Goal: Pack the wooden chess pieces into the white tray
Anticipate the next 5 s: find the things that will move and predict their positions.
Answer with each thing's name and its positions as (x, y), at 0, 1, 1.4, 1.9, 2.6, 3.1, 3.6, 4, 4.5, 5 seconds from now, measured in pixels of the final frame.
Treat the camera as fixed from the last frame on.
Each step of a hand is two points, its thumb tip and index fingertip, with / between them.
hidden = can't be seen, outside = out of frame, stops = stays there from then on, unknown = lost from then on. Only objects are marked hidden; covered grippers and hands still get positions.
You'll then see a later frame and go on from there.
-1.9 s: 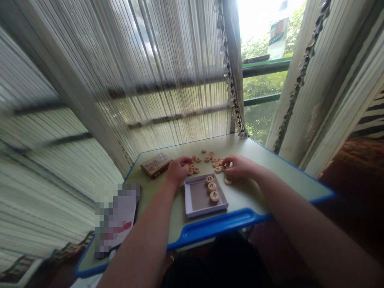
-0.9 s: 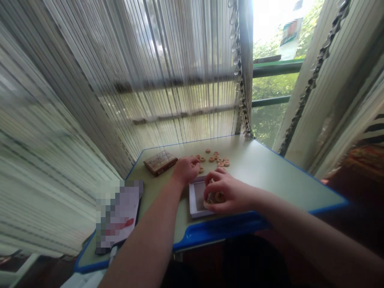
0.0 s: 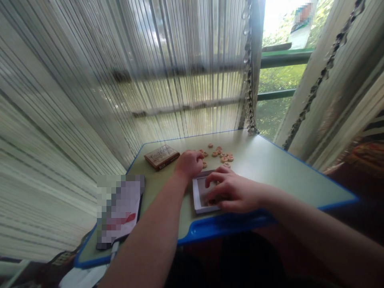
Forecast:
round wooden chess piece: (212, 200) (223, 199) (223, 199) (223, 199) (223, 199) (223, 199) (225, 199) stops
left hand: (199, 159)/(204, 159) (210, 164)/(212, 162) (209, 164)/(211, 163) (214, 163)/(214, 165) (211, 162)/(211, 165) (213, 163)/(211, 165) (213, 163)/(211, 165) (212, 164)/(209, 165) (211, 163)/(207, 168) (206, 172)/(206, 174)
right hand: (222, 206)/(210, 207) (233, 193)/(224, 184) (233, 195)/(220, 183) (233, 195)/(218, 182) (229, 194)/(220, 189) (230, 193)/(219, 190) (229, 198)/(227, 200) (227, 200)/(223, 201) (229, 197)/(225, 197) (232, 164)/(228, 163)

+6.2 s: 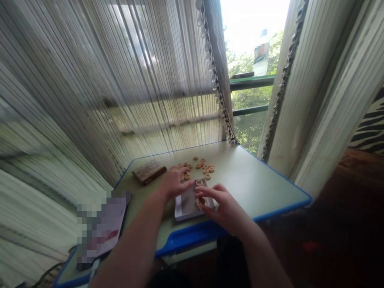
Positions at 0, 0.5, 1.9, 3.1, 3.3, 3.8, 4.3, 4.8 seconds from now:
left hand: (194, 182)/(192, 174) (196, 198)/(198, 169) (197, 208)/(197, 176) (181, 175)/(185, 168) (172, 175)/(177, 171) (176, 171)/(180, 168) (177, 180)/(187, 174) (177, 176)/(185, 173)
right hand: (205, 207)/(196, 189) (207, 210)/(201, 211) (212, 191)/(205, 187) (218, 186)/(212, 185) (214, 186)/(210, 188) (219, 184)/(212, 179) (214, 162)/(209, 158) (214, 166)/(210, 165)

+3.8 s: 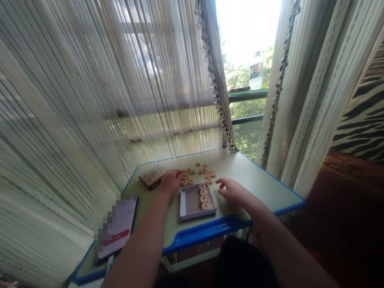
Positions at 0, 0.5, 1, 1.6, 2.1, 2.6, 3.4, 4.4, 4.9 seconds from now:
left hand: (180, 175)/(184, 172) (180, 184)/(190, 178) (181, 180)/(188, 177) (179, 181)/(187, 175) (181, 182)/(189, 178) (183, 177)/(186, 171) unknown
right hand: (220, 188)/(214, 183) (215, 168)/(211, 163) (215, 170)/(211, 170) (219, 169)/(217, 168) (213, 174)/(209, 173) (210, 180)/(206, 179) (209, 177)/(207, 176) (215, 168)/(213, 167) (220, 170)/(216, 168)

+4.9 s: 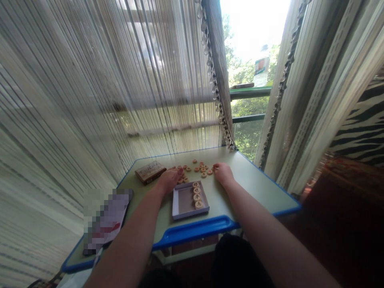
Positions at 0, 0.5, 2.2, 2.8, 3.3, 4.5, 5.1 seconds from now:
right hand: (216, 169)/(213, 167) (206, 175)/(199, 178) (204, 174)/(200, 172) stops

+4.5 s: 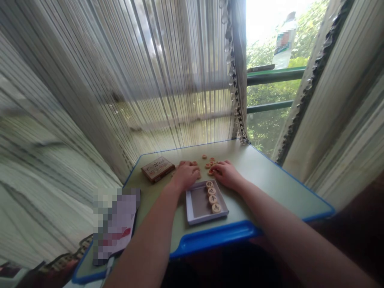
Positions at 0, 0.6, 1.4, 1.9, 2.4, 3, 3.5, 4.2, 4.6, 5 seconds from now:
left hand: (197, 170)/(199, 169) (196, 171)/(201, 172) (193, 170)/(197, 170) (196, 171)/(197, 171) (192, 172)/(196, 170) (180, 169)/(183, 168) (171, 175)/(176, 170) (177, 174)/(178, 174) (181, 173)/(179, 173) (195, 173)/(197, 168)
right hand: (215, 173)/(211, 172) (217, 174)/(212, 170) (216, 174)/(213, 171) (214, 172)/(212, 166) (214, 174)/(213, 170) (217, 175)/(214, 171) (227, 166)/(226, 165) (222, 169)/(221, 165) (220, 168)/(218, 165) (214, 171)/(212, 168)

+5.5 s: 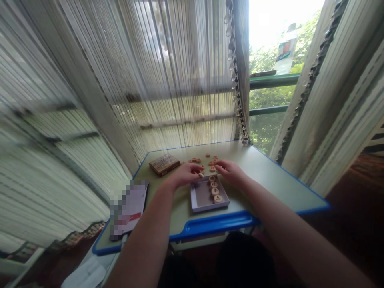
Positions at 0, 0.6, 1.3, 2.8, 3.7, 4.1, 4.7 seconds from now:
round wooden chess piece: (200, 174) (202, 185) (206, 182) stops
left hand: (202, 177)/(205, 170) (204, 187)/(205, 185) (206, 184)/(206, 185) (212, 186)/(205, 186) (213, 191)/(203, 189) (212, 198)/(202, 194) (215, 196)/(205, 193)
right hand: (215, 167)/(213, 168) (214, 168)/(215, 173) (213, 169)/(217, 175) (214, 170)/(218, 176) (214, 170)/(218, 176) (214, 170)/(217, 176) (215, 168)/(216, 172)

